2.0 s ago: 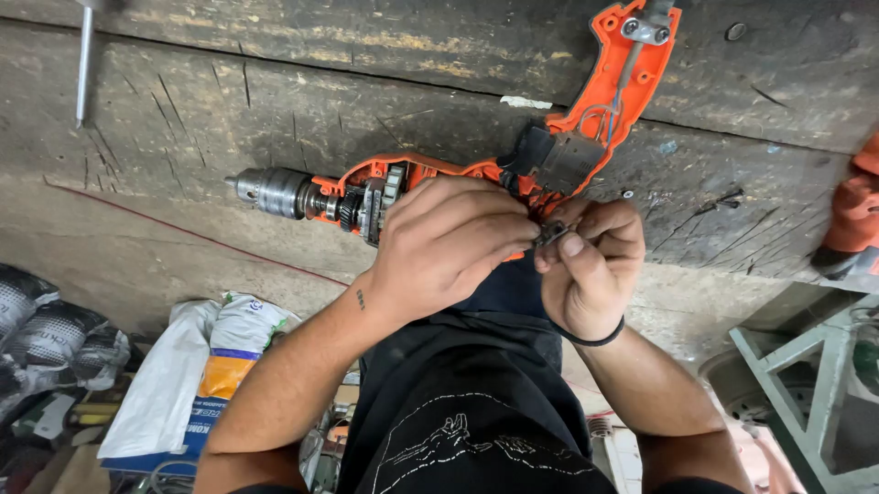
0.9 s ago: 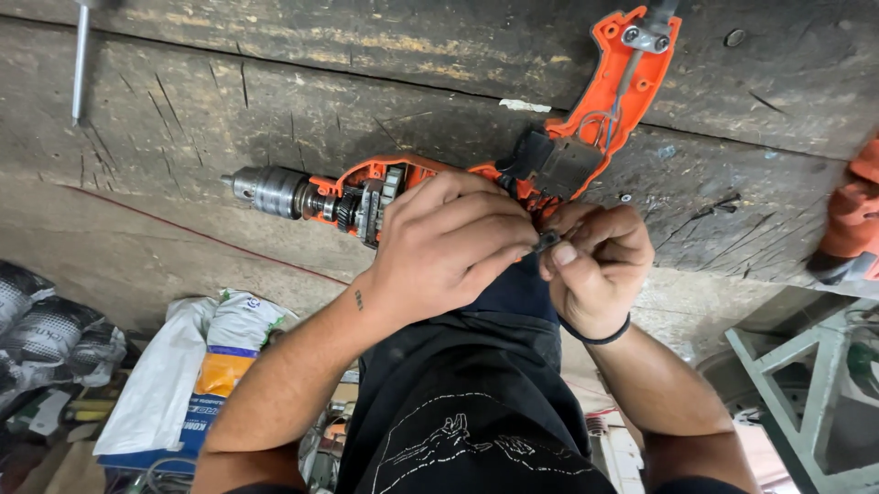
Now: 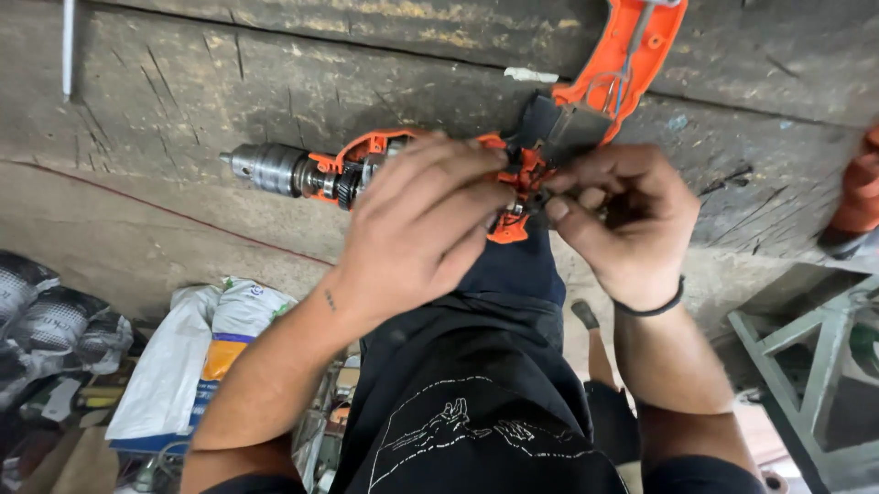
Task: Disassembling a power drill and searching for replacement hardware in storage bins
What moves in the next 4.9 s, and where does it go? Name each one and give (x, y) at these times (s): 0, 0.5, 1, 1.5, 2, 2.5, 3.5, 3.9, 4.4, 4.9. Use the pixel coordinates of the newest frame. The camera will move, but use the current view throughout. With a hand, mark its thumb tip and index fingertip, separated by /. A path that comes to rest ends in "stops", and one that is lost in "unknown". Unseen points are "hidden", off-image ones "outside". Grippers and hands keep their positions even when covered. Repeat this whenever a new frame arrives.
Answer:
black plastic brush holder: (538, 203) (523, 199) (550, 213) (550, 215) (550, 204) (554, 203) (578, 195) (578, 198) (575, 199) (549, 229)
left hand: (498, 214)/(510, 195) (489, 196)/(497, 183) (545, 233)/(532, 200) (542, 213)/(547, 188) (542, 209)/(538, 189) (537, 202)/(535, 194) (553, 191)/(551, 188) (549, 198)/(550, 194) (548, 194)/(547, 196) (536, 215)/(561, 197)
right hand: (554, 195)/(593, 178) (538, 193)/(554, 179) (569, 217)/(598, 212) (554, 235)/(596, 230) (557, 216)/(569, 197) (558, 216)/(570, 195) (583, 211)/(574, 193) (583, 213)/(575, 197) (581, 212)/(575, 197) (553, 241)/(556, 218)

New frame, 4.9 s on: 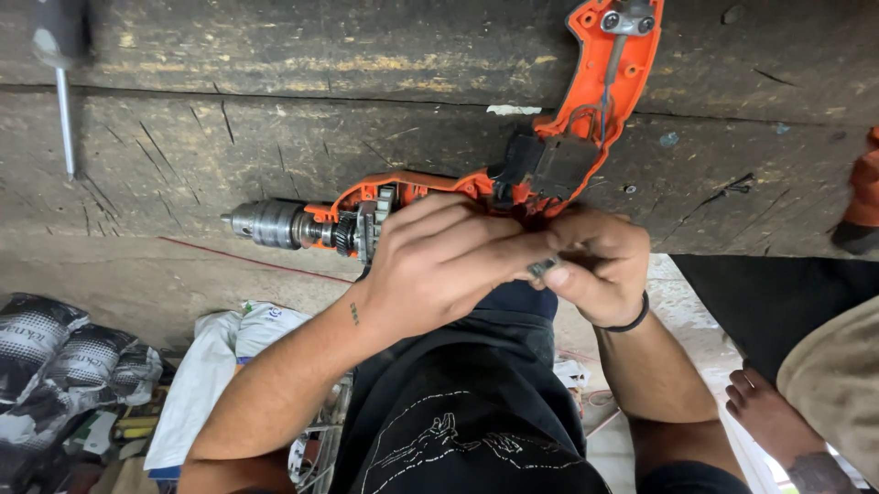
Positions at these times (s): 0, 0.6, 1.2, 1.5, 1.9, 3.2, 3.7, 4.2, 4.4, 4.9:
black plastic brush holder: (544, 266) (548, 264) (545, 260) (553, 259) (551, 270) (544, 232) (545, 220) (544, 207) (541, 204) (534, 207)
left hand: (527, 262)/(550, 241) (541, 254)/(549, 257) (537, 254)/(541, 250) (543, 259)/(552, 246) (541, 275)/(557, 260) (536, 237)/(545, 208) (535, 233)/(533, 208) (534, 228)/(530, 213) (532, 221)/(525, 218) (536, 222)/(521, 208)
right hand: (550, 274)/(552, 247) (539, 271)/(539, 249) (535, 268)/(543, 247) (538, 267)/(549, 243) (542, 272)/(556, 256) (541, 253)/(560, 224) (573, 223)/(564, 207) (567, 230)/(565, 189) (542, 235)/(578, 215) (545, 232)/(559, 215)

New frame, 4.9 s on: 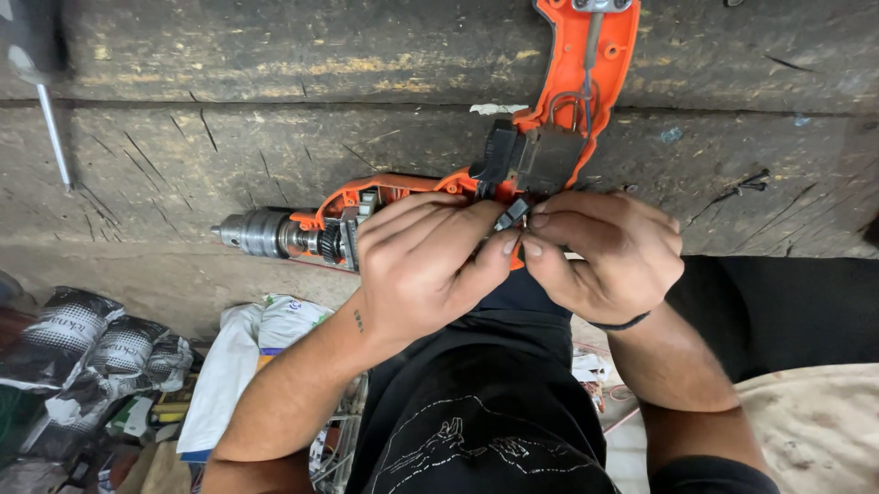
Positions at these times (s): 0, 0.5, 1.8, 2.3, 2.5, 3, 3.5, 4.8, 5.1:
black plastic brush holder: (512, 214) (514, 213) (497, 150) (488, 155) (489, 155) (485, 144) (483, 483) outside outside
left hand: (509, 233)/(497, 216) (505, 226)/(502, 201) (487, 164)/(495, 156) (476, 159)/(501, 152) (474, 163)/(503, 149) (467, 157)/(495, 145) (459, 493)/(496, 468) outside outside
right hand: (526, 240)/(542, 221) (530, 228)/(542, 210) (520, 232)/(518, 221) (538, 215)/(551, 206) (538, 217)/(550, 201) (534, 196)/(552, 192) outside/(565, 470) outside outside

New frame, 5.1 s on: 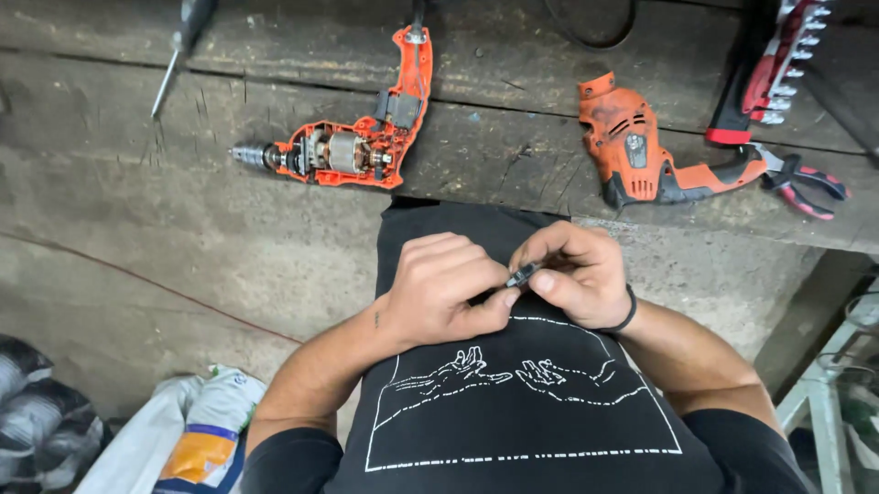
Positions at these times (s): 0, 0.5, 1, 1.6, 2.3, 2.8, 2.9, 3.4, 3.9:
black plastic brush holder: (521, 276) (466, 271) (432, 280) (407, 271) (397, 278) (391, 282) (393, 279) (398, 279) (399, 283)
left hand: (518, 288)/(500, 290) (449, 279)/(451, 261) (415, 291)/(415, 274) (390, 275)/(398, 256) (399, 264)/(407, 272) (382, 271)/(396, 272) (392, 267)/(399, 268) (391, 259)/(395, 274) (384, 279)/(396, 284)
right hand: (531, 278)/(524, 261) (490, 269)/(480, 262) (462, 273)/(439, 269) (449, 284)/(445, 262) (421, 291)/(440, 280) (397, 285)/(409, 285) (398, 280)/(411, 279) (411, 285)/(421, 284) (414, 294)/(426, 288)

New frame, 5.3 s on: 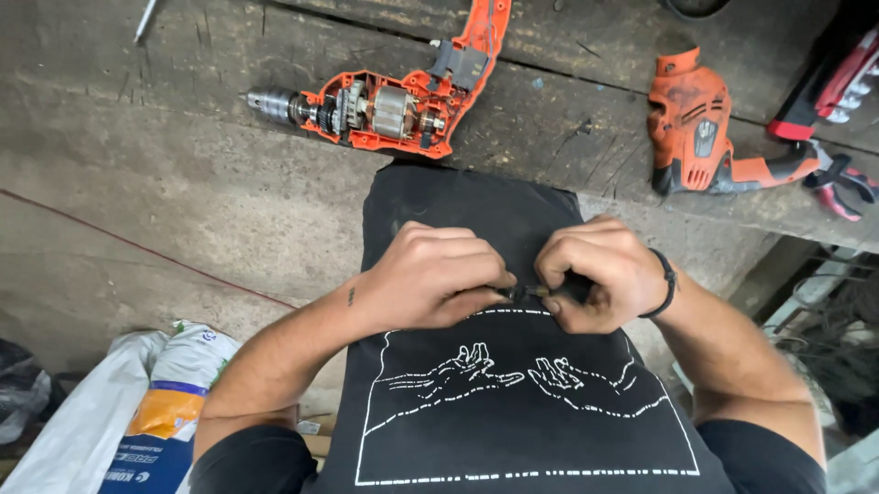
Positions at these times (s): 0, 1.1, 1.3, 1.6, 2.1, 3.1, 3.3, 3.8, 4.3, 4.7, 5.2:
black plastic brush holder: (516, 294) hidden hidden (522, 144) stops
small carbon brush with metal sleeve: (538, 292) (632, 253) (625, 252) (590, 260) (562, 251) (552, 245) (541, 249) (531, 268) (532, 257) (522, 242) (530, 236)
left hand: (510, 290)/(496, 289) (519, 144)/(521, 143) (547, 173)/(554, 153) (610, 273)/(623, 249) (573, 262)/(586, 246) (540, 248)/(547, 239) (529, 254)/(535, 242) (518, 277)/(527, 265) (523, 267)/(530, 255) (516, 262)/(529, 231) (516, 246)/(525, 229)
right hand: (542, 299)/(554, 291) (648, 255)/(626, 238) (641, 253)/(623, 237) (598, 257)/(576, 237) (566, 254)/(572, 227) (559, 248)/(560, 244) (549, 254)/(547, 250) (539, 267)/(540, 265) (539, 256)/(544, 250) (535, 244)/(539, 240) (531, 236)/(533, 227)

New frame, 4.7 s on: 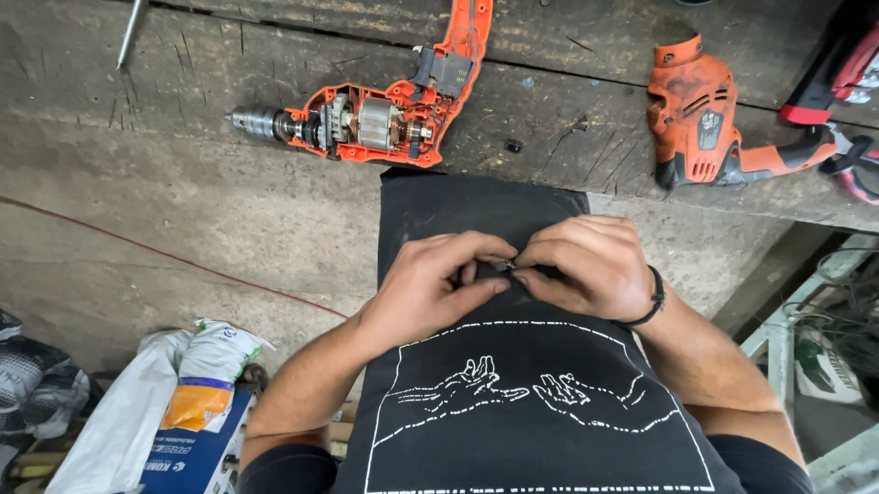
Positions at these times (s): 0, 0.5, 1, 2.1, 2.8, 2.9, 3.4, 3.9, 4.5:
opened orange power drill: (391, 113) (391, 113) (391, 113) (389, 110) (350, 98) (319, 89) (310, 72) (322, 76) (322, 76)
small carbon brush with metal sleeve: (504, 266) (513, 260) (589, 217) (563, 209) (565, 209) (565, 206) (561, 203) (552, 198) (562, 227)
left hand: (499, 286)/(511, 255) (499, 269)/(507, 253) (436, 222)/(440, 199) (419, 190)/(416, 129) (361, 147)/(342, 70) (332, 133)/(306, 58) (318, 112)/(294, 37) (415, 170)/(419, 145) (491, 153)/(498, 133)
right hand: (517, 269)/(522, 263) (513, 260)/(515, 251) (591, 217)/(599, 215) (573, 214)/(575, 208) (574, 214)/(575, 211) (574, 213)/(576, 210) (570, 210)/(574, 206) (559, 206)/(562, 198) (570, 227)/(566, 224)

